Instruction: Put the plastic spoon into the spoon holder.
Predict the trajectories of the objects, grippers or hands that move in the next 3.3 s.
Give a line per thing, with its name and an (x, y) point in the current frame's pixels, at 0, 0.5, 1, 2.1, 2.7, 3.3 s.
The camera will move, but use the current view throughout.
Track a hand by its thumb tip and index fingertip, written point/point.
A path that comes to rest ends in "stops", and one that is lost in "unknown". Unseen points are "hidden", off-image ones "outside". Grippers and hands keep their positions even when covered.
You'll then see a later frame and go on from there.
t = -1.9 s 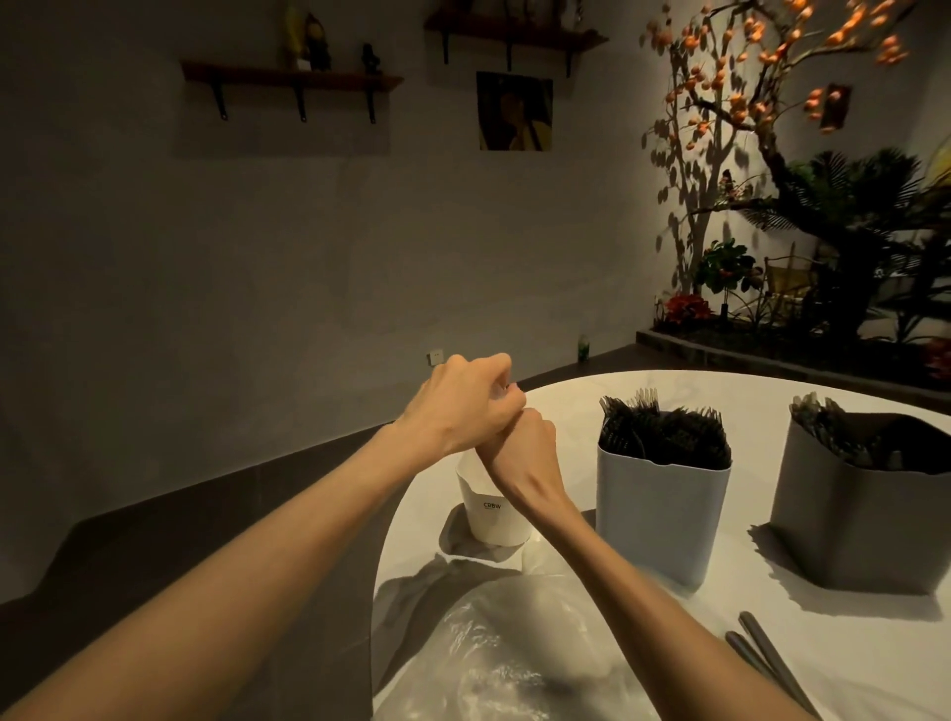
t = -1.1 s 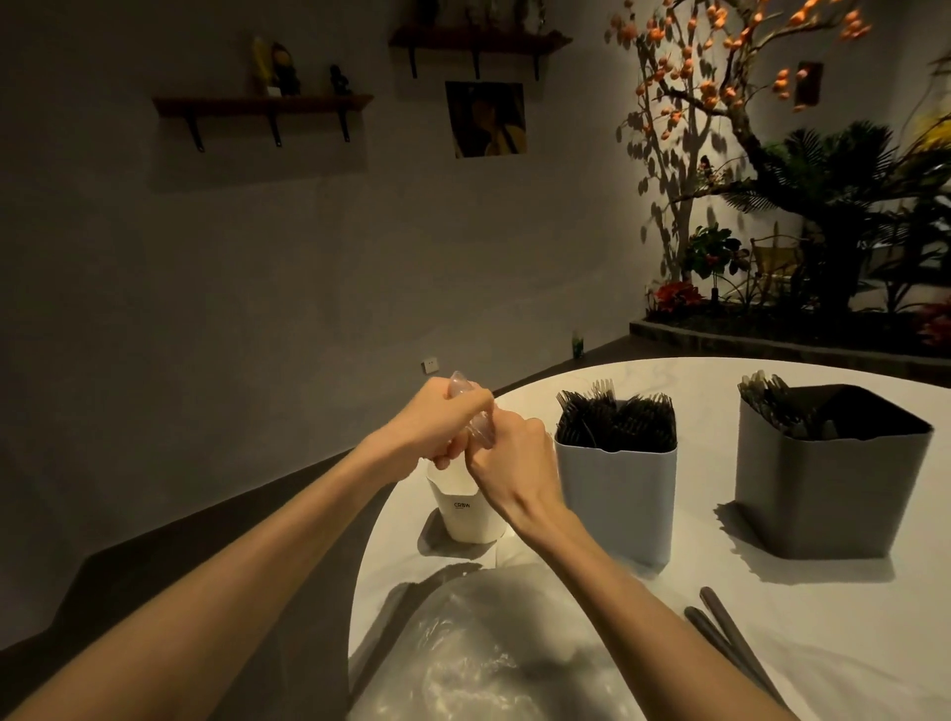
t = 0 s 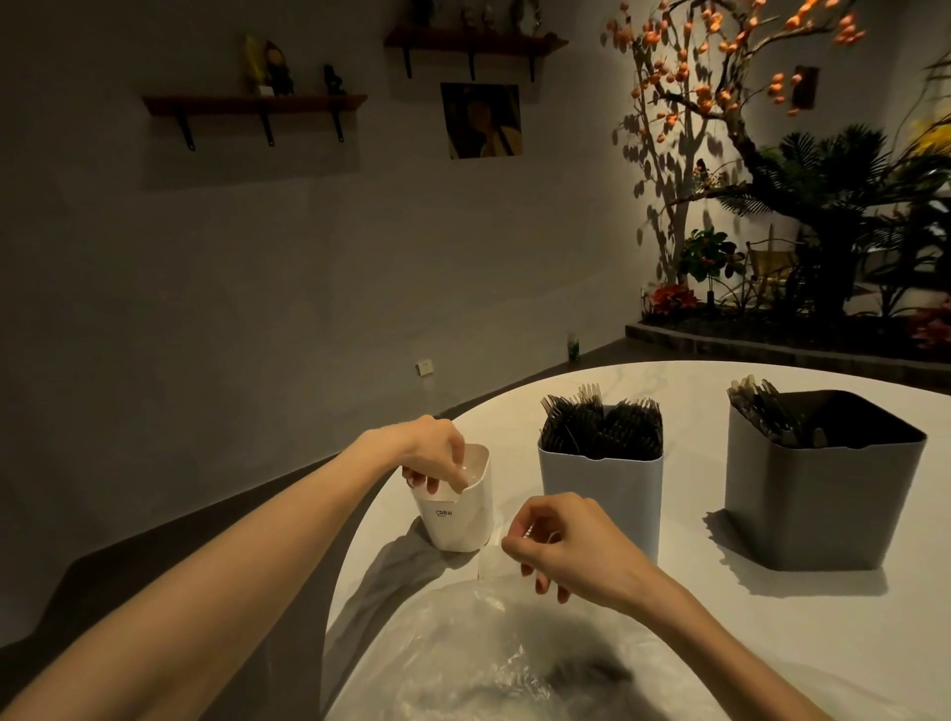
bunch of dark plastic knives: (703, 653) (703, 653) outside (854, 597) (935, 336) (841, 421)
left hand: (467, 481)/(459, 466) (464, 455)/(461, 444) (653, 553)/(663, 556) (878, 623)/(927, 647) (815, 492)/(834, 480) (792, 548)/(794, 565)
right hand: (507, 537)/(511, 547) (534, 535)/(543, 547) (744, 719)/(790, 712) (866, 507)/(835, 493) outside/(938, 260) (800, 350)/(807, 362)

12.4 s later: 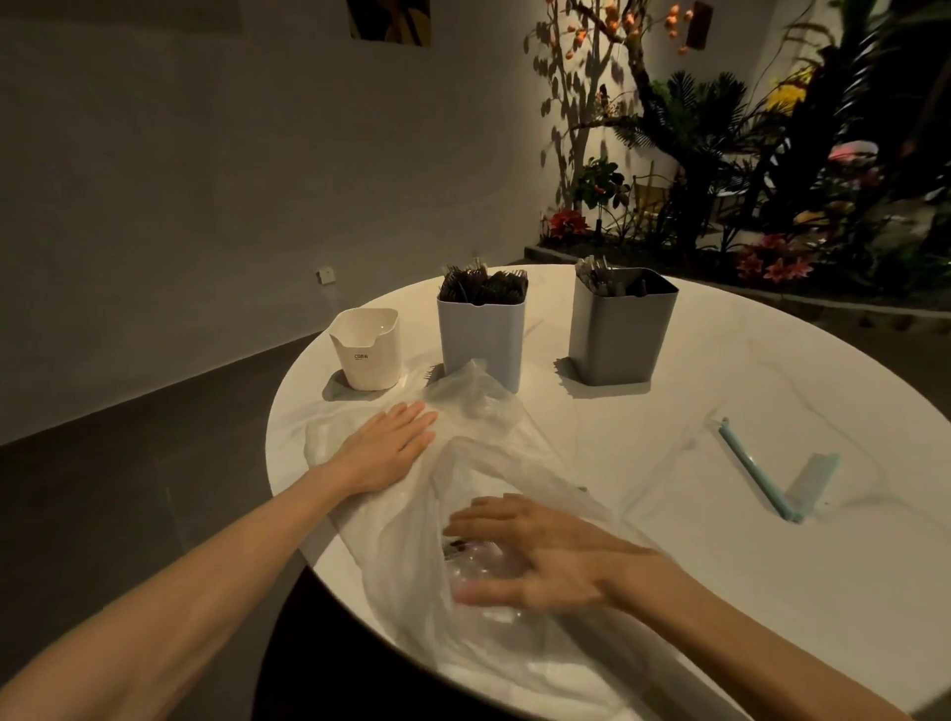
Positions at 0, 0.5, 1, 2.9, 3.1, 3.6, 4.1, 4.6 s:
translucent plastic bag: (453, 513) (459, 522) (473, 504) (495, 443) stops
bunch of clear plastic spoons: (478, 559) (501, 549) hidden (581, 364) (587, 388) (561, 411) (553, 405) (553, 401)
left hand: (429, 438)/(434, 410) (463, 476)/(462, 413) (493, 431)/(497, 417) (588, 371)/(615, 377) (583, 376)/(615, 389) (555, 382)/(587, 389) (580, 398)/(587, 382) (582, 396)/(586, 379)
right hand: (457, 587)/(441, 527) (471, 609)/(446, 572) (513, 558)/(507, 540) (583, 375)/(577, 356) (570, 410)/(577, 369) (561, 411)/(585, 364) (577, 418)/(586, 424) (612, 383)/(613, 379)

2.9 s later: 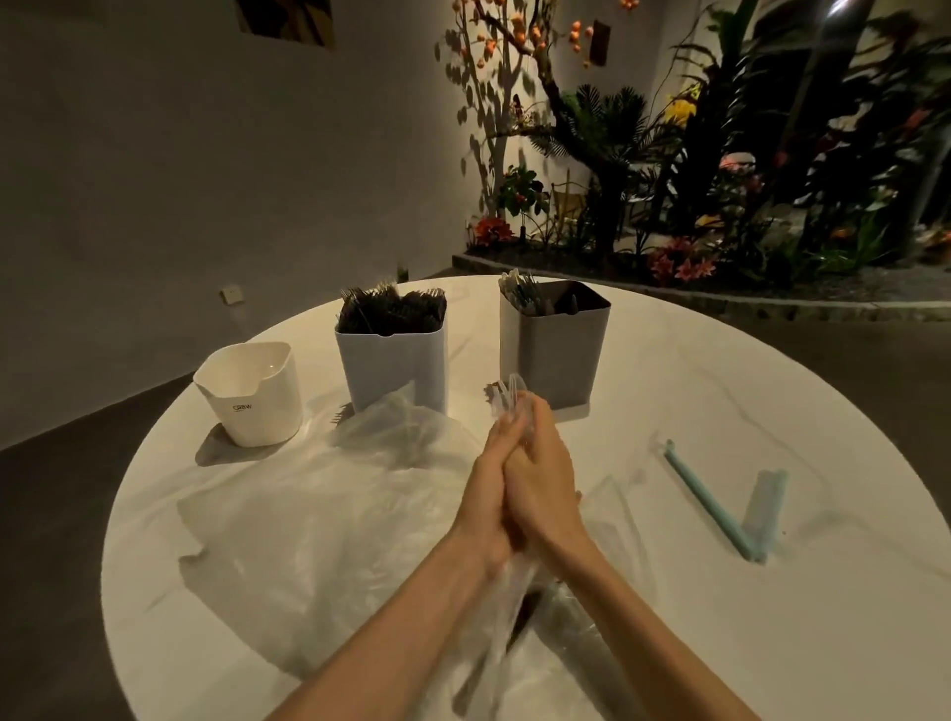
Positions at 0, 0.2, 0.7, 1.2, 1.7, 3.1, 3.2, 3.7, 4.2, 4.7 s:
bunch of clear plastic spoons: (510, 398) (519, 425) (491, 455) (481, 449) (481, 444) (494, 462) (493, 462) (493, 458) (485, 450) (471, 444)
left hand: (518, 409)/(549, 410) (513, 413)/(550, 423) (481, 421)/(519, 425) (512, 439)/(517, 418) (512, 437)/(516, 415) (526, 436)/(545, 434) (522, 438)/(534, 439) (518, 443)/(541, 416) (488, 409)/(512, 416) (474, 399)/(493, 428)
right hand: (512, 414)/(504, 389) (501, 453)/(506, 403) (489, 460)/(514, 397) (509, 464)/(520, 468) (546, 419)/(546, 413) (563, 393)/(549, 417) (576, 395)/(557, 422) (569, 394)/(558, 417) (550, 402)/(544, 427) (521, 417)/(520, 460)

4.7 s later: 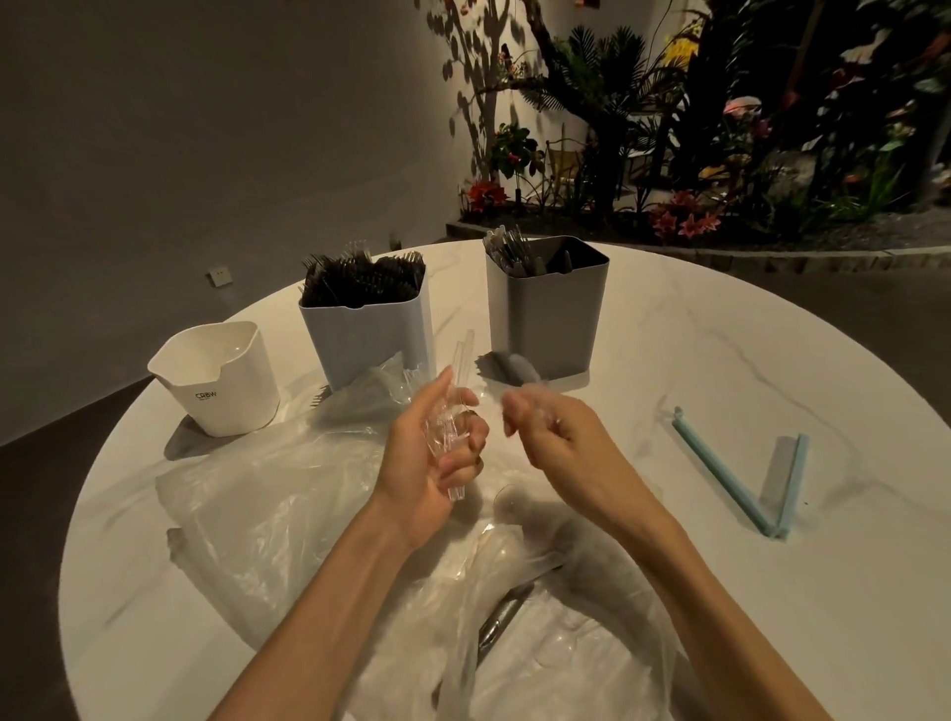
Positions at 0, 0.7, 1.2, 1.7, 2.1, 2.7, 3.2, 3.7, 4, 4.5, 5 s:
bunch of clear plastic spoons: (453, 424) (509, 411) (597, 383) (579, 378) (556, 391) (583, 376) (573, 378) (489, 429) (511, 437) (581, 367) (592, 371)
left hand: (455, 373)/(478, 404) (488, 385)/(524, 384) (488, 394)/(511, 411) (458, 371)/(508, 392) (472, 386)/(491, 403) (487, 412)/(522, 407) (501, 407)/(528, 420) (474, 379)/(483, 424) (483, 384)/(490, 432) (539, 445)/(534, 433) (545, 514)/(491, 467)
right hand: (508, 392)/(509, 439) (485, 399)/(487, 411) (578, 350)/(542, 396) (532, 368)/(545, 430) (525, 376)/(525, 426) (557, 347)/(551, 415) (525, 372)/(552, 421) (450, 440)/(454, 471) (481, 426)/(469, 470) (544, 365)/(533, 391) (555, 366)/(549, 396)

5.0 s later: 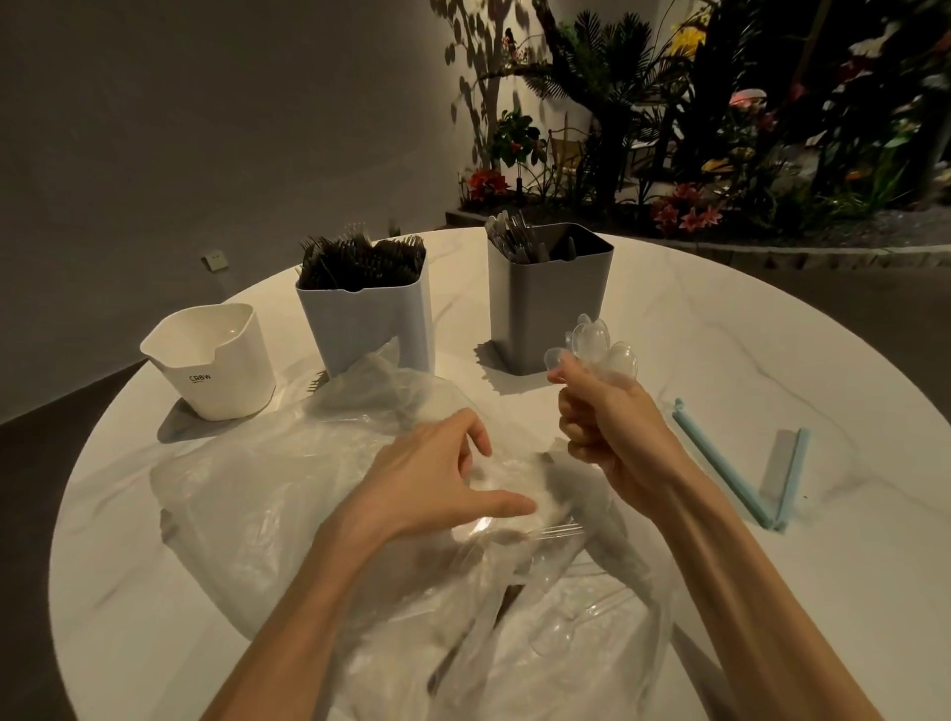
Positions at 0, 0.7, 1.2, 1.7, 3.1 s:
bunch of clear plastic spoons: (594, 360) (550, 428) (541, 381) (568, 367) (648, 337)
left hand: (545, 503)/(490, 455) (480, 414)/(475, 430) (495, 390)/(510, 419) (537, 423)/(544, 448) (528, 429)/(540, 451)
right hand: (557, 355)/(550, 385) (503, 469)/(523, 476) (520, 382)/(499, 425) (519, 369)/(509, 395) (569, 344)/(580, 365)

